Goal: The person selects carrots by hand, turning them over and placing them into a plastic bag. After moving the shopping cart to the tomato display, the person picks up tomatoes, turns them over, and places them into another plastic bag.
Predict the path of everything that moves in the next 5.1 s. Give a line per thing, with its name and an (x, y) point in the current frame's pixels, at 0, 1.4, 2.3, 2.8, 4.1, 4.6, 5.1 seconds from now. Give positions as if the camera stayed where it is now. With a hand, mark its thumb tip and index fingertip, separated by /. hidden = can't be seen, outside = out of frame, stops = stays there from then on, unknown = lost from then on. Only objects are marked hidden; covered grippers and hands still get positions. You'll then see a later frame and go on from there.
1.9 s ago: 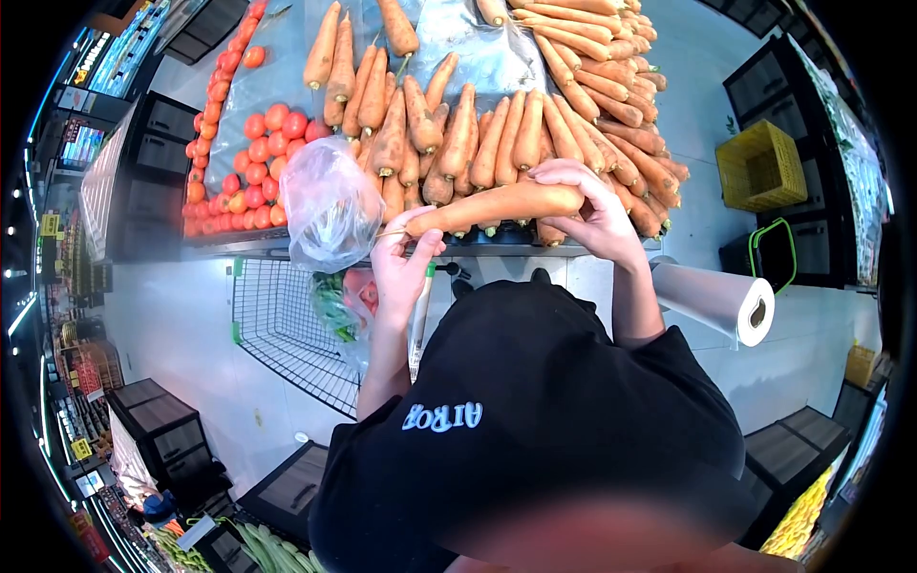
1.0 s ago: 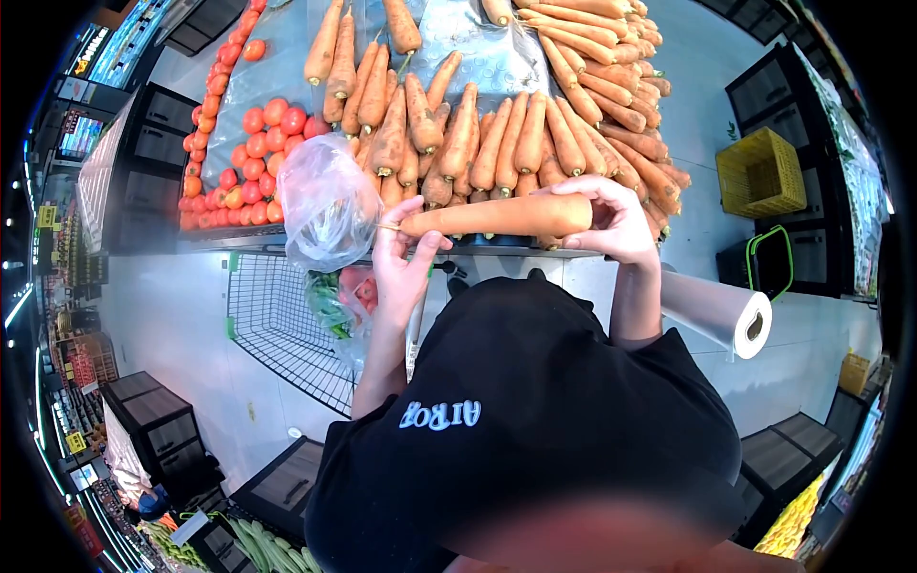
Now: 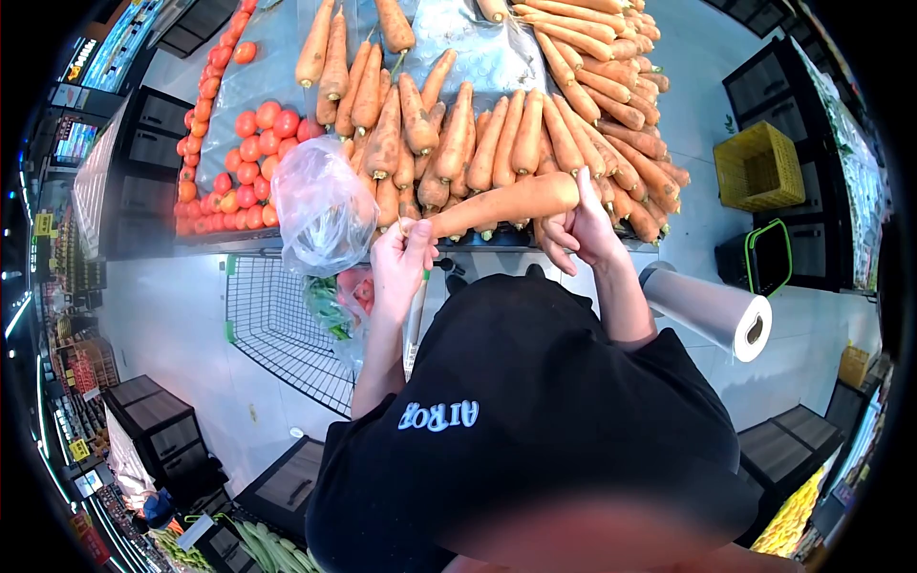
large orange carrot: (504, 203) (505, 91) (450, 143) (450, 143) hidden hidden hidden
empty clear plastic bag: (324, 205) (324, 205) (324, 205) (324, 205) (328, 325) (323, 311) (288, 309)
wire shopping cart with green trim: (308, 327) (308, 327) (308, 327) (327, 344) (296, 348) (287, 322) (254, 314)
left hand: (423, 220)/(428, 236) (442, 255)/(441, 240) (382, 303)/(379, 294) (387, 361)/(386, 362) (331, 388)/(333, 385) (332, 383)/(338, 382) (290, 375)/(298, 376)
right hand: (586, 164)/(568, 242) (498, 135)/(505, 89) (455, 173)/(461, 138) (434, 188)/(448, 142) (352, 324)/(349, 315) (356, 323)/(358, 311) (307, 314)/(311, 307)

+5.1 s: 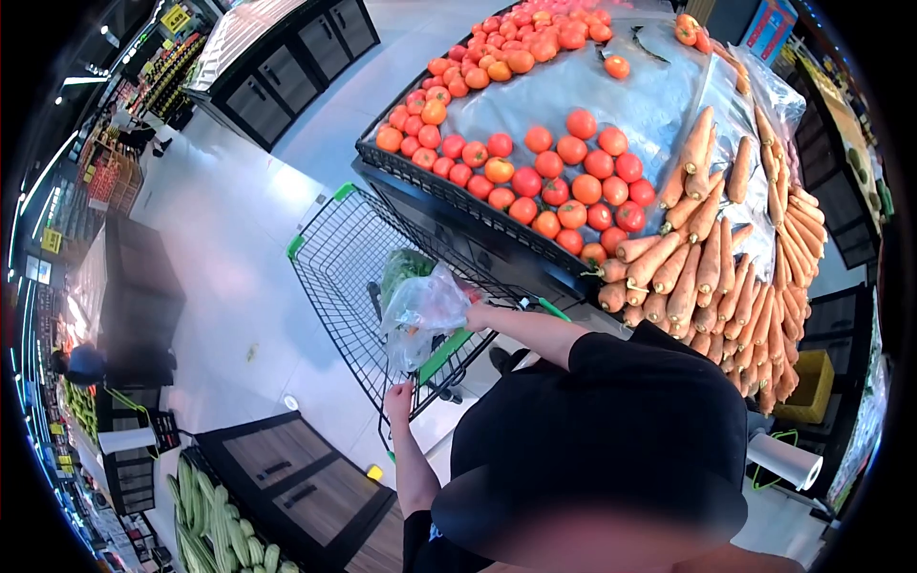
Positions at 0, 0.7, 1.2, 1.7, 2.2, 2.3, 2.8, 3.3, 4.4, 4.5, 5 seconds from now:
empty clear plastic bag: (426, 307) (373, 268) (332, 236) (324, 212) (313, 177) (310, 174) (307, 150) (310, 120) (327, 90) (323, 74) (436, 87)
wire shopping cart with green trim: (390, 286) (332, 253) (311, 228) (309, 207) (295, 168) (292, 163) (290, 137) (307, 116) (336, 89) (338, 88) (349, 79)
left hand: (407, 380)/(410, 385) (352, 335)/(354, 336) (304, 298)/(308, 302) (302, 278)/(305, 284) (264, 221)/(271, 230) (263, 217)/(268, 224) (254, 179)/(259, 189) (267, 144)/(269, 149) (292, 120)/(293, 126) (293, 119)/(294, 125) (300, 111)/(300, 117)
right hand: (467, 330)/(470, 324) (394, 284)/(397, 281) (349, 240)/(351, 242) (328, 216)/(335, 215) (317, 175)/(321, 178) (314, 174)/(317, 176) (304, 150)/(308, 155) (301, 130)/(302, 132) (295, 86)/(302, 75) (291, 77)/(296, 65) (352, 115)/(356, 116)

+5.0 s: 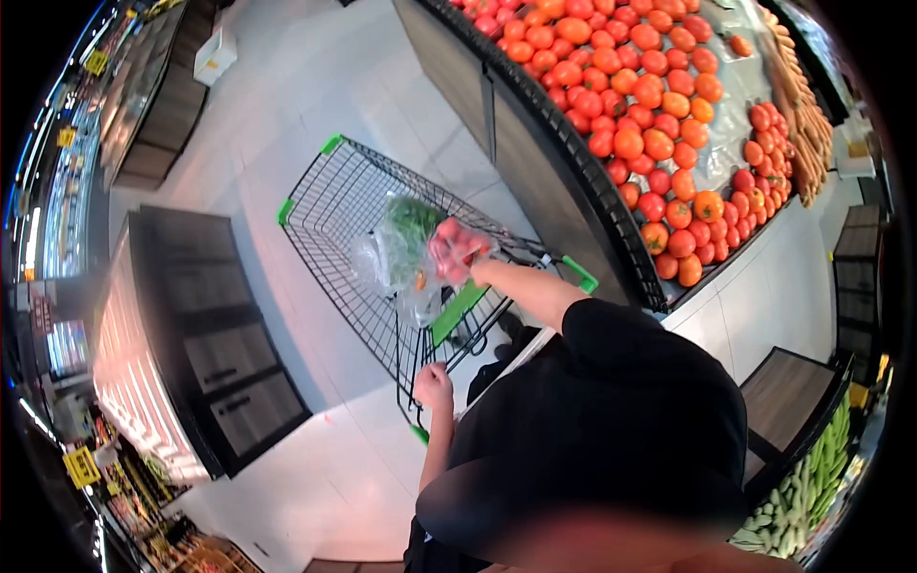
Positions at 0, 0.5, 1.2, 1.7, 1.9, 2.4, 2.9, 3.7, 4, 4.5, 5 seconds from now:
wire shopping cart with green trim: (391, 255) (377, 228) (353, 165) (351, 136) (350, 125) (352, 100) (357, 70) (356, 58) stops
clear plastic bag of tomatoes: (457, 249) (457, 249) (457, 249) (457, 249) (457, 249) (457, 249) (383, 81) (385, 77) (386, 78) (389, 88) (388, 88)
left hand: (433, 363)/(442, 367) (384, 324)/(390, 332) (304, 215)/(308, 223) (295, 182)/(300, 191) (296, 167)/(299, 176) (306, 126)/(307, 137) (368, 92)/(369, 99) (379, 83)/(377, 86) (373, 83)/(372, 85) (372, 98)/(371, 101) (368, 102)/(366, 105)
right hand: (475, 283)/(473, 278) (489, 246)/(493, 244) (414, 169)/(414, 169) (385, 127)/(390, 128) (378, 121)/(393, 123) (380, 85)/(386, 89) (373, 66)/(378, 60) (377, 52)/(381, 53) stops

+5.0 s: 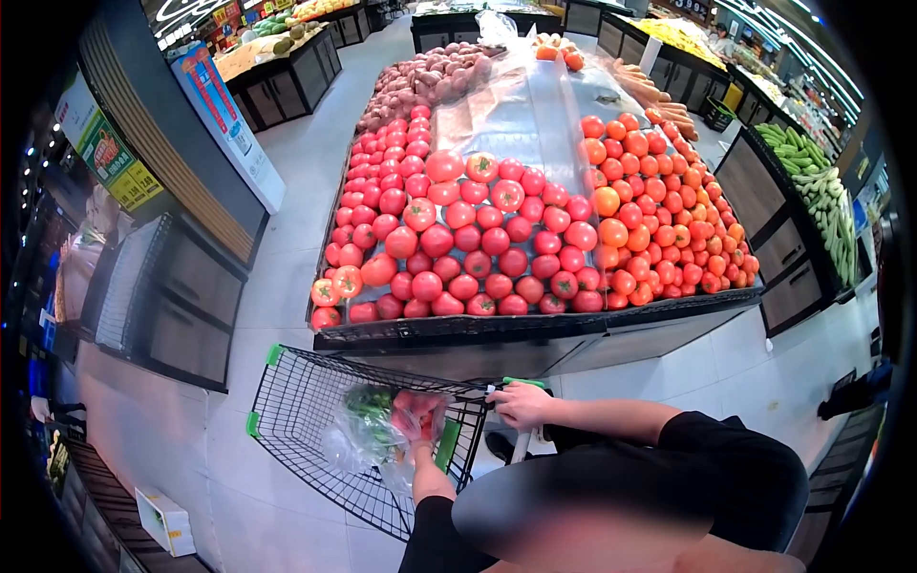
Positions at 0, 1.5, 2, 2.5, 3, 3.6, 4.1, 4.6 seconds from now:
wire shopping cart with green trim: (365, 431) (368, 446) (397, 467) (328, 362) stops
clear plastic bag of tomatoes: (418, 415) (398, 436) (430, 444) (489, 351) (505, 258) (534, 227) (535, 213) (522, 230)
left hand: (430, 447)/(426, 450) (347, 445)/(352, 454) (314, 452)/(328, 486) (435, 358)/(462, 383) (488, 232)/(509, 253) (521, 202)/(532, 218) (565, 204)/(576, 212) (579, 246)/(585, 254)
right hand: (505, 419)/(507, 415) (501, 421)/(510, 417) (487, 409)/(488, 414) (505, 337)/(462, 374) (527, 264)/(483, 294) (550, 234)/(522, 257) (572, 247)/(563, 241) (579, 229)/(564, 231)

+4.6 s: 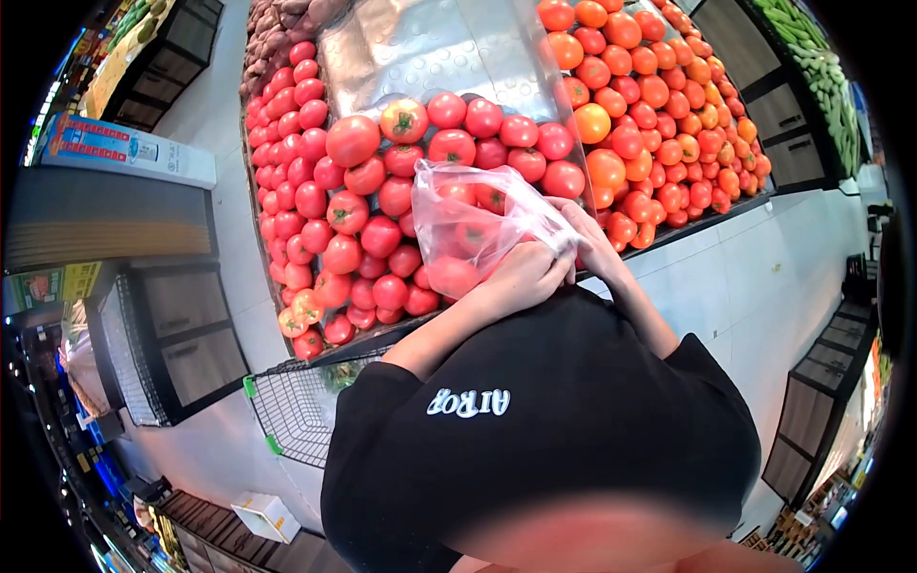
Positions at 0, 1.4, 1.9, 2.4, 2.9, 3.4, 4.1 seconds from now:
clear plastic bag of tomatoes: (484, 232) (503, 242) (505, 241) (500, 233) (524, 242) stops
smooth red tomato: hidden (481, 237) (475, 239) (467, 228) (559, 224) (561, 210) (555, 222)
left hand: (568, 255)/(576, 259) (493, 263)/(478, 273) (471, 260)/(461, 280) (468, 257)/(461, 277) (522, 250)/(484, 206) (530, 244)/(507, 204) (554, 250)/(510, 194)
right hand: (564, 212)/(542, 205) (520, 186)/(532, 187) (479, 250)/(470, 223) (475, 245)/(460, 228) (564, 261)/(532, 181) (567, 258)/(540, 164) (576, 180)/(504, 201)

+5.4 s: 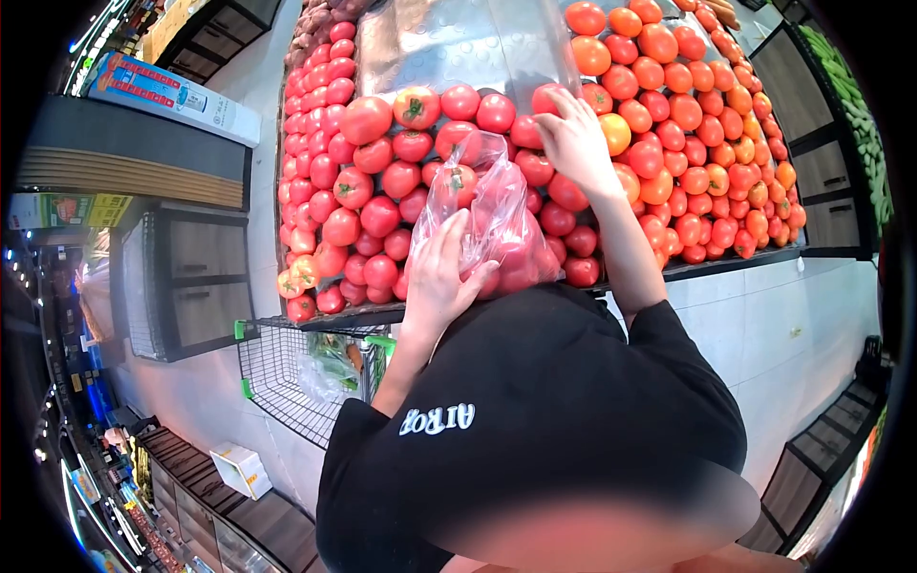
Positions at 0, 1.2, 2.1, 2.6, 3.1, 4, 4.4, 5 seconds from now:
clear plastic bag of tomatoes: (484, 229) (474, 192) stops
red tomato with scarred green stem: (456, 185) (452, 186) (456, 205) (454, 205) (475, 234) (497, 245) (500, 245) (525, 250)
left hand: (487, 261)/(469, 217) (469, 207)/(433, 165) (484, 229)/(435, 180) (481, 228)/(432, 180) (515, 303)/(449, 208) (519, 307)/(451, 211) (522, 301)/(454, 210) (526, 298)/(463, 216)
right hand: (540, 127)/(534, 109) (466, 213)/(449, 160) (474, 228)/(472, 202) (476, 229)/(465, 188) (481, 278)/(500, 206) (486, 284)/(504, 207) (488, 282)/(497, 211) (496, 287)/(496, 267)

